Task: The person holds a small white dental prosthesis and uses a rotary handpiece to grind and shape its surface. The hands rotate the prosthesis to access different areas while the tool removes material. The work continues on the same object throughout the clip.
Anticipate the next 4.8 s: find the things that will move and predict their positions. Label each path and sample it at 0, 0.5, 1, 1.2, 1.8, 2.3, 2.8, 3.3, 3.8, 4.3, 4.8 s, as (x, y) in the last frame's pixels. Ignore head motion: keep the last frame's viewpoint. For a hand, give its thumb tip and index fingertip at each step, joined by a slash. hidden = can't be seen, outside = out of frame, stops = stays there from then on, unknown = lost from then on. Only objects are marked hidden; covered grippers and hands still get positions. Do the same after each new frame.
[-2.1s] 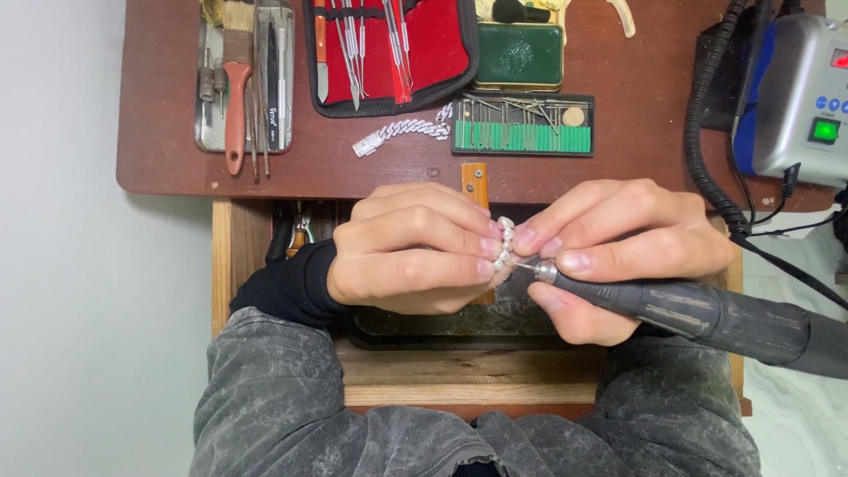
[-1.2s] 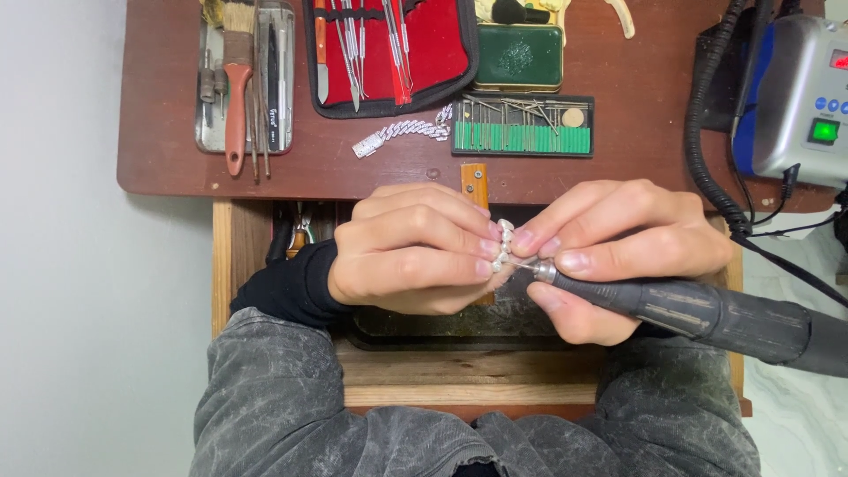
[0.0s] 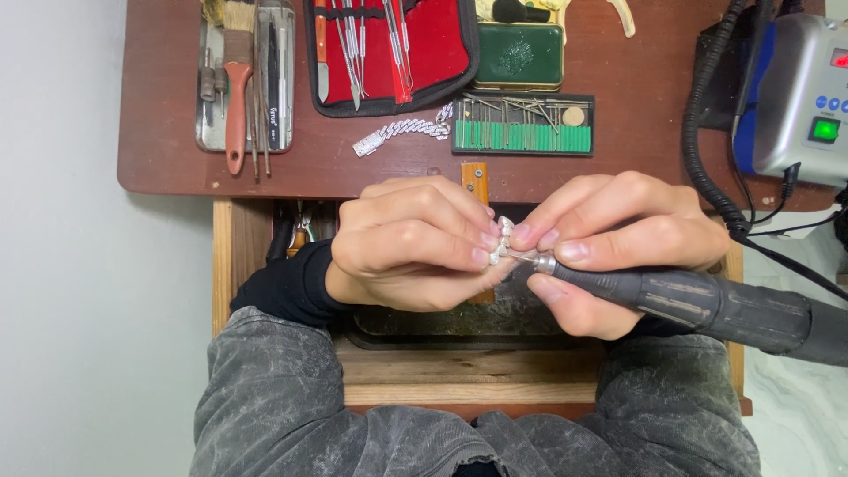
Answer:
small white dental prosthesis: (504, 240) (504, 239) (512, 234) (521, 227) (527, 221) (524, 220) (509, 233) (507, 242) stops
black rotary handpiece: (696, 303) (696, 303) (705, 299) (710, 298) (711, 303) (720, 300) (708, 307) (705, 307) (703, 302) (703, 304) (708, 309)
left hand: (523, 261)/(486, 254) (524, 259)/(489, 254) (526, 267)/(489, 251) (535, 263)/(501, 246) (538, 260)/(512, 236) (527, 264)/(516, 194) (521, 275)/(495, 219) (524, 281)/(492, 233) (526, 283)/(493, 235) (526, 280)/(492, 237) (521, 280)/(490, 241)
right hand: (536, 278)/(571, 260) (532, 278)/(570, 255) (556, 272)/(588, 255) (567, 267)/(604, 252) (570, 261)/(608, 246) (583, 256)/(626, 243) (561, 276)/(601, 257) (552, 277)/(592, 262) (546, 276)/(588, 259) (557, 275)/(593, 261) (562, 280)/(596, 263)

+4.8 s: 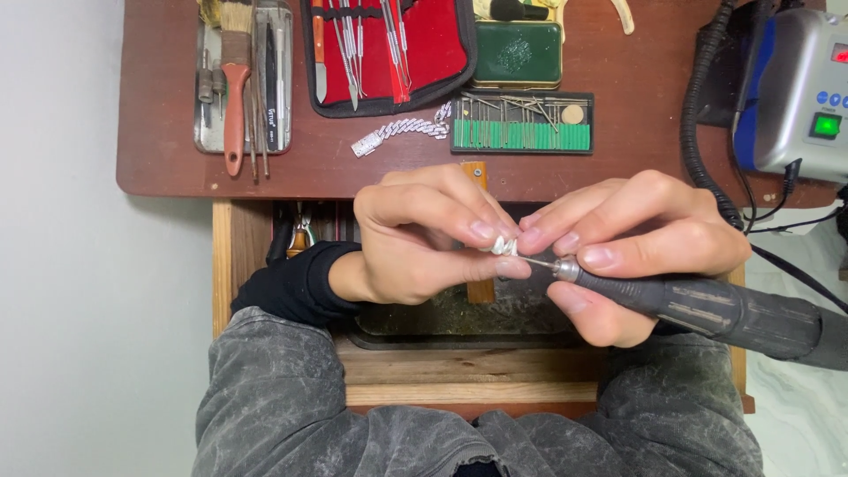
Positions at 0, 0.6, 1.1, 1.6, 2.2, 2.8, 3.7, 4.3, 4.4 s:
left hand: (517, 280)/(485, 241) (518, 281)/(504, 223) (512, 285)/(503, 231) (512, 283)/(503, 233) (508, 269)/(502, 220) (505, 249)/(492, 206) stops
right hand: (558, 279)/(592, 262) (572, 278)/(606, 261) (554, 280)/(591, 261) (551, 279)/(589, 261) (572, 267)/(608, 249) (565, 282)/(598, 265) (538, 290)/(590, 271) stops

